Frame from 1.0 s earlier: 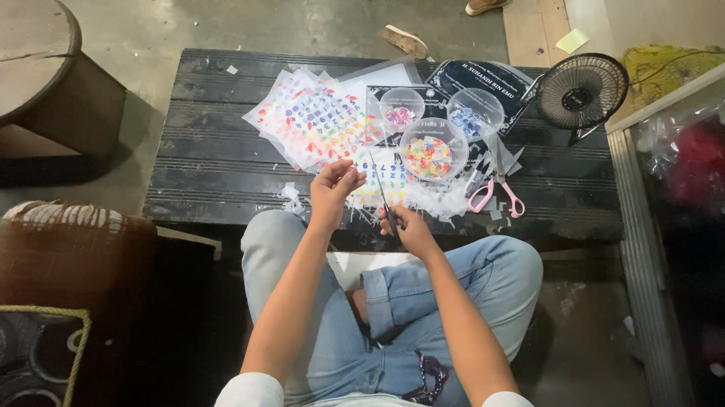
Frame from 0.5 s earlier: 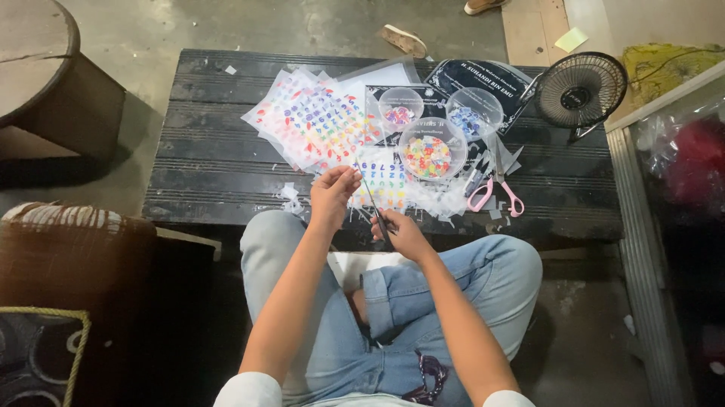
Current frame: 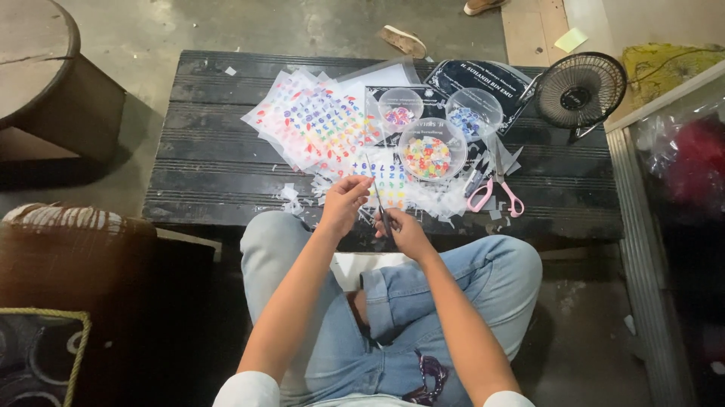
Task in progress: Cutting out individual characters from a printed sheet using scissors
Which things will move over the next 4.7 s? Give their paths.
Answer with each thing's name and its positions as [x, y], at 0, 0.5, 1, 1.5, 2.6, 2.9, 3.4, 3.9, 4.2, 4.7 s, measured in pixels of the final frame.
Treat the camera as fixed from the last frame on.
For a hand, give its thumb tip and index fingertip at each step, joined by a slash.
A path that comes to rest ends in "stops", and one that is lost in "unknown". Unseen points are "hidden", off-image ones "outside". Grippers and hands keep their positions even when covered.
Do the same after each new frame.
right hand: [373, 224]/[374, 223] [376, 221]/[376, 219] [373, 224]/[372, 225] [373, 225]/[373, 226] [371, 222]/[377, 235] [372, 223]/[377, 236] [375, 223]/[379, 235] [387, 224]/[390, 230] [392, 220]/[401, 216] [395, 212]/[402, 203]

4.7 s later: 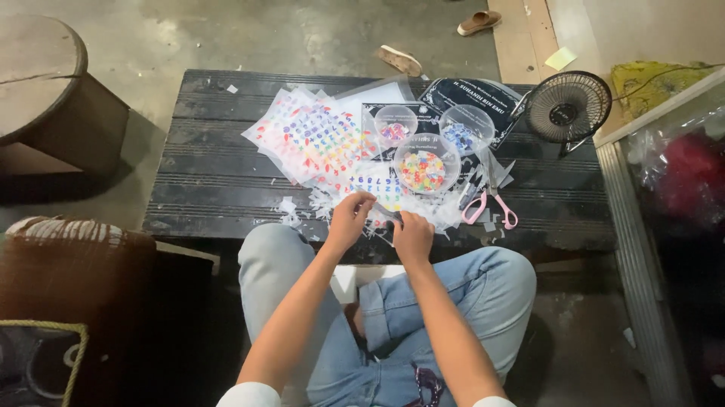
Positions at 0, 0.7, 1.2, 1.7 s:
small printed character cutout: [373, 200] [392, 218] stops
left hand: [369, 204]/[374, 200] [387, 222]/[388, 223] stops

